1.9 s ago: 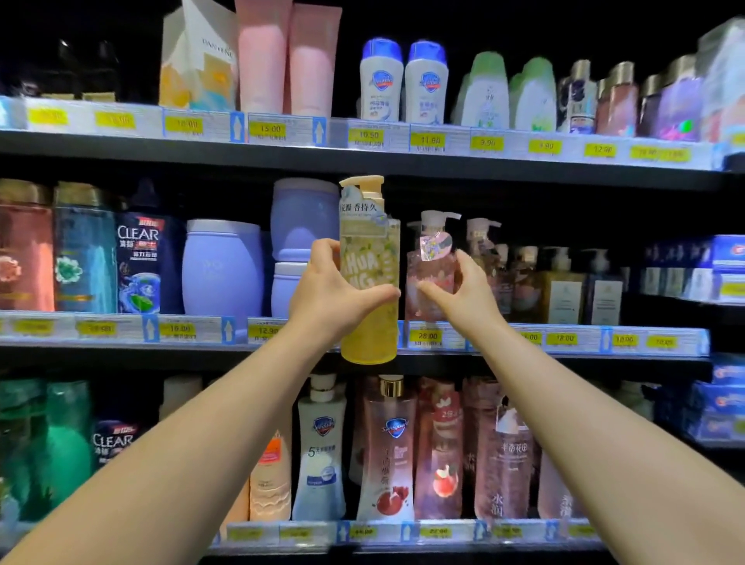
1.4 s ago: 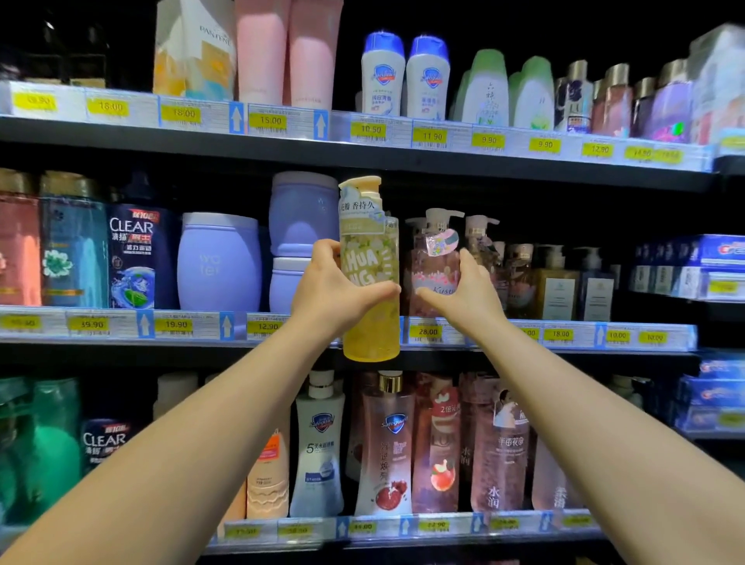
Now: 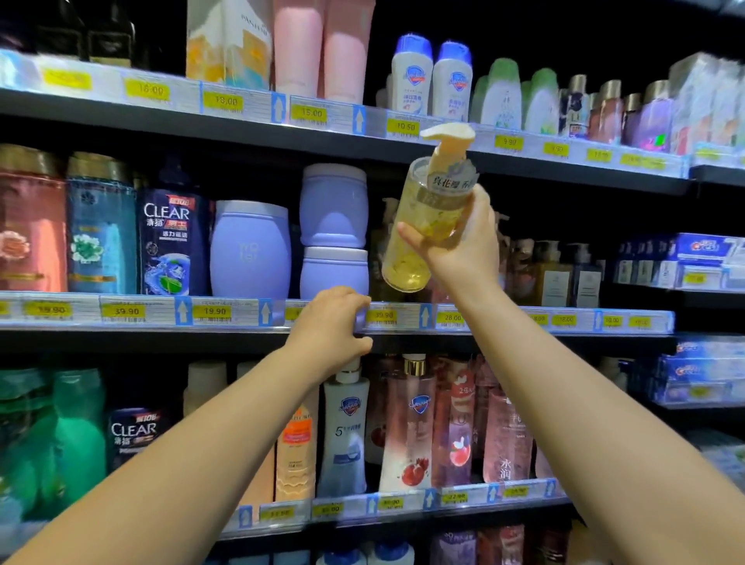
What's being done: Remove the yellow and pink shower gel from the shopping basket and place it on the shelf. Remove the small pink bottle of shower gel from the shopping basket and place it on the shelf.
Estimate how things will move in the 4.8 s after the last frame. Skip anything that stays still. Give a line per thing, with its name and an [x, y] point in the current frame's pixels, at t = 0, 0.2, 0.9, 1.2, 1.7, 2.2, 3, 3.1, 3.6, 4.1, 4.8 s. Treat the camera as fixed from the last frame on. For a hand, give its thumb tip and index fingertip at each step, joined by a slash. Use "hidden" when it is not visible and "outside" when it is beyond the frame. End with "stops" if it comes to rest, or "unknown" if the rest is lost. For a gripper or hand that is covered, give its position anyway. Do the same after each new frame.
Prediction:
yellow shower gel pump bottle: [428, 215] [405, 238] [393, 251] stops
left hand: [371, 338]/[368, 303] [361, 336]/[364, 315] [365, 336]/[367, 304] [388, 329]/[375, 286] outside outside outside outside outside outside outside
right hand: [397, 225]/[451, 189] [381, 242]/[426, 209] [384, 288]/[407, 243] [434, 318]/[449, 284] outside outside outside outside outside outside outside

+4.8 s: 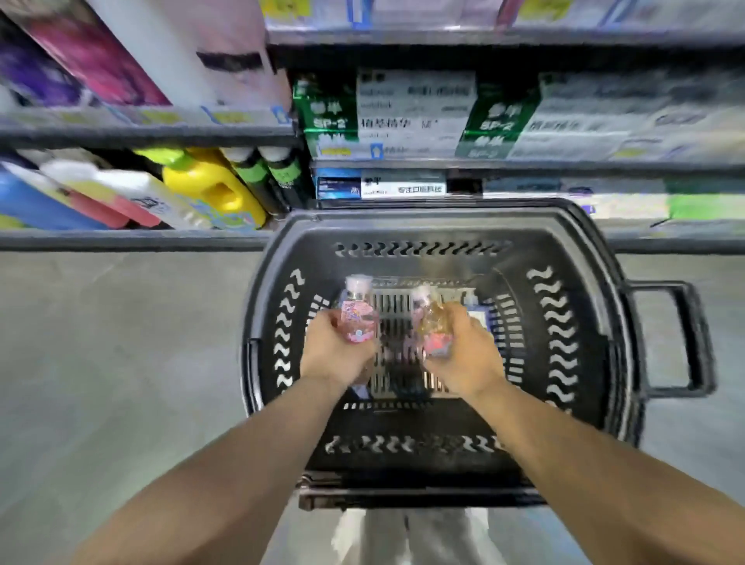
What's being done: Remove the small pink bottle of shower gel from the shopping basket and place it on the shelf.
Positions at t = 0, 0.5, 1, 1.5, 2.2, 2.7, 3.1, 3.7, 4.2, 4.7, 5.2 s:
small pink shower gel bottle: [357, 320] outside hidden hidden hidden hidden hidden hidden hidden hidden hidden
small peach shower gel bottle: [433, 326] outside hidden hidden hidden hidden hidden hidden hidden hidden hidden
left hand: [379, 343]/[351, 322] outside unknown
right hand: [425, 356]/[438, 306] outside/[670, 445] unknown

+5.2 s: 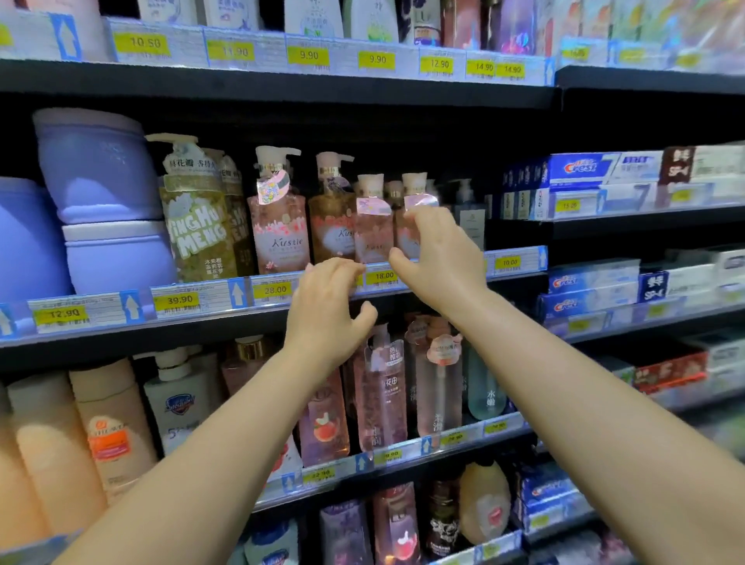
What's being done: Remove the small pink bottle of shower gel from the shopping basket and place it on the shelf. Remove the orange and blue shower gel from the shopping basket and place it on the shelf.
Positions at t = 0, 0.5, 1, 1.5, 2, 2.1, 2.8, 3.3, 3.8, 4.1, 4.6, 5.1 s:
left hand: [366, 301]/[361, 268] [547, 545]/[529, 465] outside outside outside outside outside outside outside outside outside outside/[735, 548]
right hand: [393, 247]/[406, 217] [603, 557]/[601, 492] outside outside outside outside outside outside outside outside outside outside

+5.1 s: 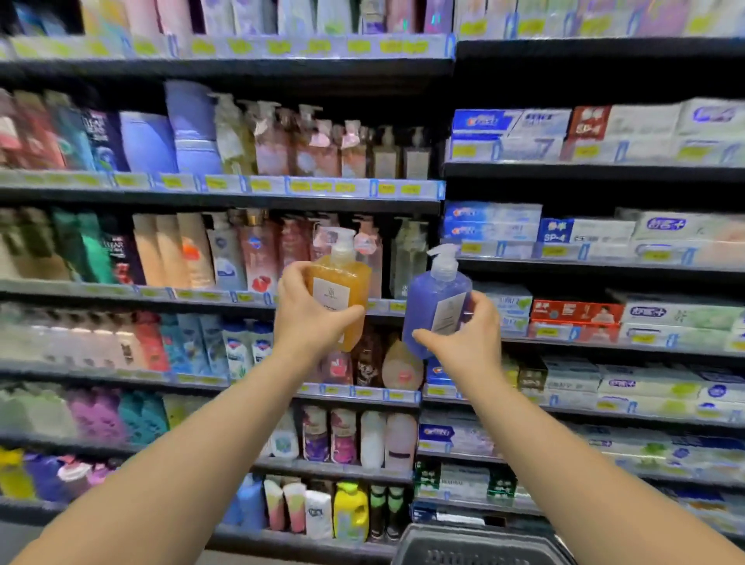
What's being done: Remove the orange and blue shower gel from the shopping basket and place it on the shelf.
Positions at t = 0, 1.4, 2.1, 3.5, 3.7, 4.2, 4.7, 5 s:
orange square pump bottle: [338, 297] [360, 162] [357, 162] [377, 161] stops
blue square pump bottle: [436, 309] [410, 155] [412, 162] stops
left hand: [359, 306]/[317, 268] [373, 160]/[348, 138] [370, 161]/[347, 138] [363, 162]/[369, 145] [371, 161]/[378, 139] [389, 172]/[393, 130] [396, 171]/[396, 134] [397, 170]/[397, 133]
right hand: [415, 331]/[460, 294] [396, 170]/[435, 145] [409, 150]/[422, 132] [381, 157]/[389, 140] [405, 143]/[407, 120] [398, 164]/[412, 140] [408, 155]/[414, 141] [408, 154]/[414, 141]

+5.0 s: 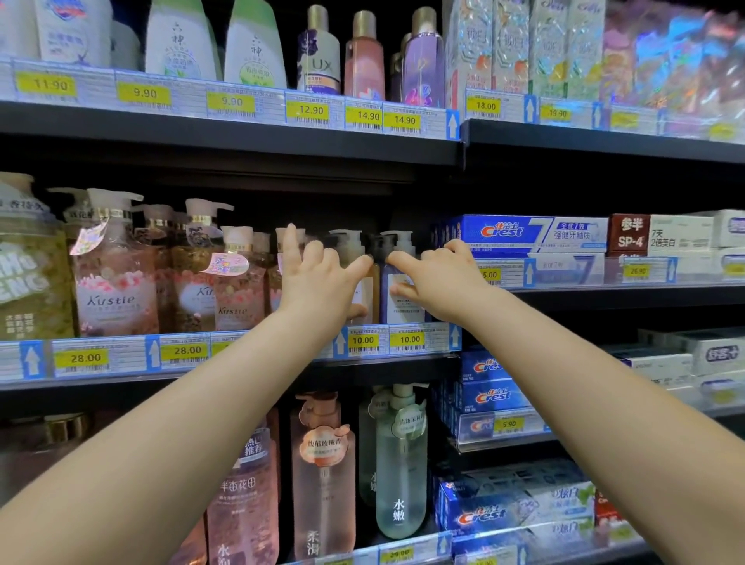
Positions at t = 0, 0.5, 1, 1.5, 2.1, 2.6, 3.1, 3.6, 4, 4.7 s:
left hand: [373, 301]/[369, 243] [256, 289]/[243, 250] [259, 304]/[247, 248] [262, 304]/[249, 254] [145, 308]/[130, 272] [136, 318]/[125, 235] [144, 310]/[124, 235] [69, 291]/[66, 244] [45, 309]/outside [19, 331]/[18, 282]
right hand: [389, 275]/[393, 254] [316, 283]/[318, 253] [271, 290]/[283, 241] [283, 302]/[293, 250] [201, 297]/[204, 263] [170, 289]/[197, 233] [156, 288]/[182, 234] [107, 261]/[132, 233] [96, 296]/[103, 232] [74, 305]/[87, 254]

